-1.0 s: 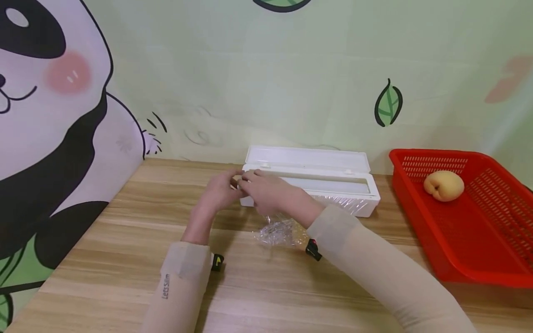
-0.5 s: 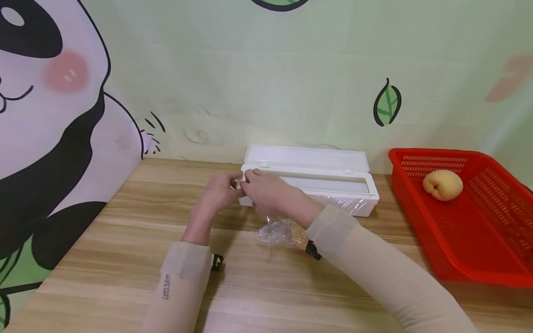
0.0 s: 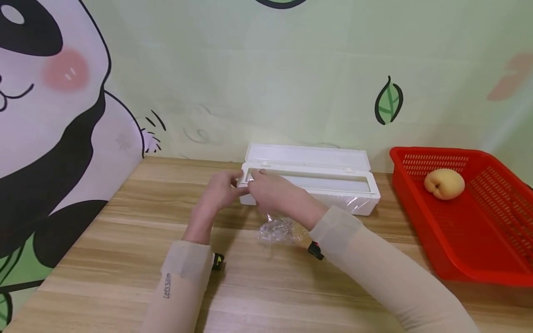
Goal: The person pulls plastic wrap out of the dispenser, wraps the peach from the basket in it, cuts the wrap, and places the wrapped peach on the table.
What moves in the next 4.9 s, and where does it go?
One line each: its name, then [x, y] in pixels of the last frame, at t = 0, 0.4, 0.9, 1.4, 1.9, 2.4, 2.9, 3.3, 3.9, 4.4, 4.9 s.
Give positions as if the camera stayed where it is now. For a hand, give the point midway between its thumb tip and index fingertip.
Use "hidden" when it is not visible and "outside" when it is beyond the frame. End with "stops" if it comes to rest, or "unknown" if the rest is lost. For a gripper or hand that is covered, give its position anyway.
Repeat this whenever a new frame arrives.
yellow-pink peach: [300, 233] [300, 233] [300, 233] [300, 233] [300, 233] [300, 233] [300, 233] [309, 218] [312, 220] [312, 225] [313, 229]
clear plastic wrap sheet: [279, 230] [279, 230] [279, 230] [279, 230] [279, 230] [279, 230] [279, 230] [286, 218] [288, 219] [294, 222] [295, 226]
left hand: [248, 183] [247, 185] [248, 184] [247, 184] [247, 184] [245, 179] [245, 179] [246, 181] [253, 180] [281, 217] [281, 211]
right hand: [256, 195] [265, 197] [277, 199] [317, 197] [340, 203] [355, 202] [312, 208] [301, 215] [301, 216] [302, 220] [302, 222]

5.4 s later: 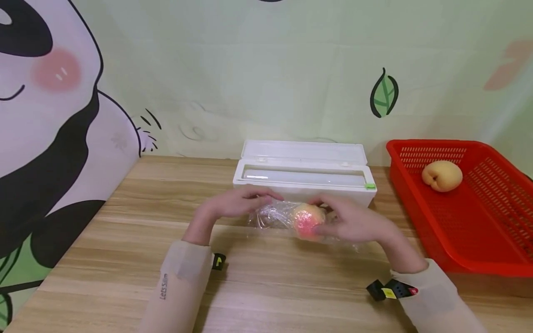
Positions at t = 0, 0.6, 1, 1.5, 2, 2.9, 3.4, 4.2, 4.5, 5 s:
yellow-pink peach: [308, 221] [313, 220] [311, 213] [308, 211] [305, 206] [304, 203] [302, 203] [299, 201] [293, 186] [292, 180]
clear plastic wrap sheet: [291, 217] [297, 213] [303, 210] [305, 210] [305, 205] [305, 202] [303, 202] [303, 200] [300, 185] [297, 179]
left hand: [275, 198] [271, 186] [280, 198] [283, 191] [285, 185] [292, 182] [292, 177] [297, 192] [287, 174] [285, 172]
right hand: [302, 215] [307, 212] [306, 205] [303, 204] [299, 201] [299, 197] [298, 196] [298, 195] [319, 180] [313, 181]

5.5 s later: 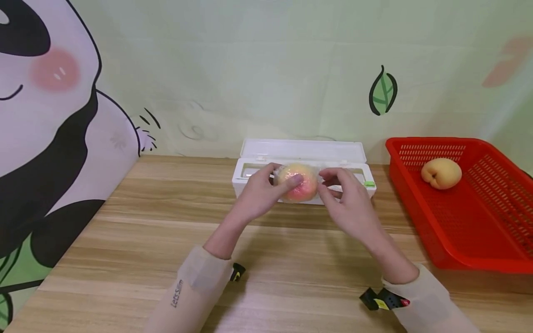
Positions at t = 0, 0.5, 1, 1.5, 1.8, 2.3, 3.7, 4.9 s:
yellow-pink peach: [297, 182] [304, 185] [308, 186] [311, 188] [314, 192] [316, 194] [312, 177] [300, 191]
clear plastic wrap sheet: [299, 181] [304, 183] [308, 184] [311, 187] [314, 190] [315, 192] [312, 177] [300, 191]
left hand: [291, 176] [297, 178] [300, 179] [302, 181] [305, 188] [307, 187] [305, 177] [301, 189]
right hand: [312, 180] [320, 176] [320, 177] [324, 177] [323, 173] [321, 174] [314, 170] [301, 181]

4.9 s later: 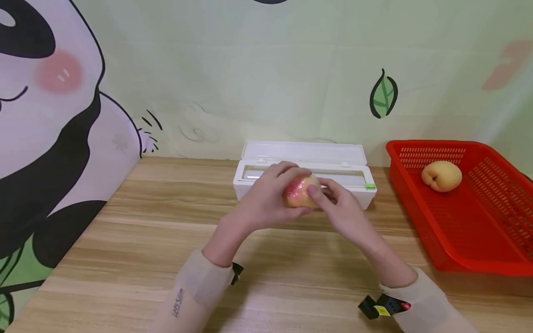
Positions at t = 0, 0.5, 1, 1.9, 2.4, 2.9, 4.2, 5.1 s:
yellow-pink peach: [301, 192] [255, 179] [210, 178] [159, 185] [157, 188] [154, 192] stops
clear plastic wrap sheet: [301, 192] [255, 179] [211, 178] [162, 186] [159, 189] [155, 192] stops
white plastic wrap dispenser: [315, 174] [315, 174] [315, 174] [315, 174] [315, 174] [315, 174] [305, 178] [305, 177]
left hand: [302, 191] [260, 178] [217, 174] [166, 180] [172, 175] [233, 171] [255, 174] [256, 170]
right hand: [303, 183] [306, 191] [314, 190] [320, 188] [322, 186] [324, 185] [325, 188] [329, 180]

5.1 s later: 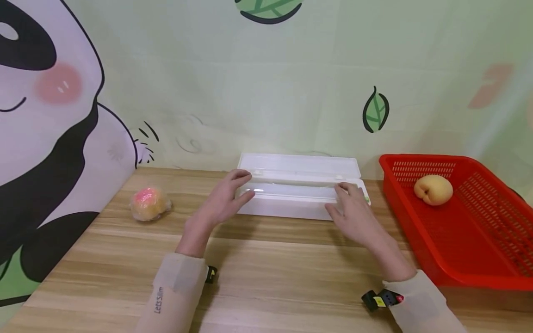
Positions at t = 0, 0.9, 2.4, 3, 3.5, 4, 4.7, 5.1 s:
left hand: [252, 182] [248, 174] [245, 176] [244, 179] [243, 174] [241, 170] [238, 169] [237, 174]
right hand: [324, 193] [330, 184] [337, 185] [336, 191] [339, 182] [342, 179] [345, 179] [348, 184]

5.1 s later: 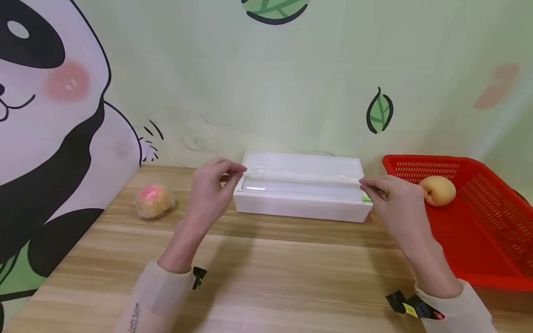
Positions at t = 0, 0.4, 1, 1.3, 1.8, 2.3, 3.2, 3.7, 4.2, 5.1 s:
clear plastic wrap sheet: [302, 181] [303, 182] [304, 186] [304, 187] [303, 195] [303, 205] [302, 224] [303, 230] [302, 236] [303, 239]
left hand: [242, 172] [240, 174] [239, 175] [236, 177] [234, 189] [233, 205] [240, 237] [239, 252] [245, 260] [248, 263]
right hand: [352, 184] [354, 185] [359, 187] [360, 189] [360, 205] [356, 227] [345, 254] [343, 262] [343, 275] [345, 276]

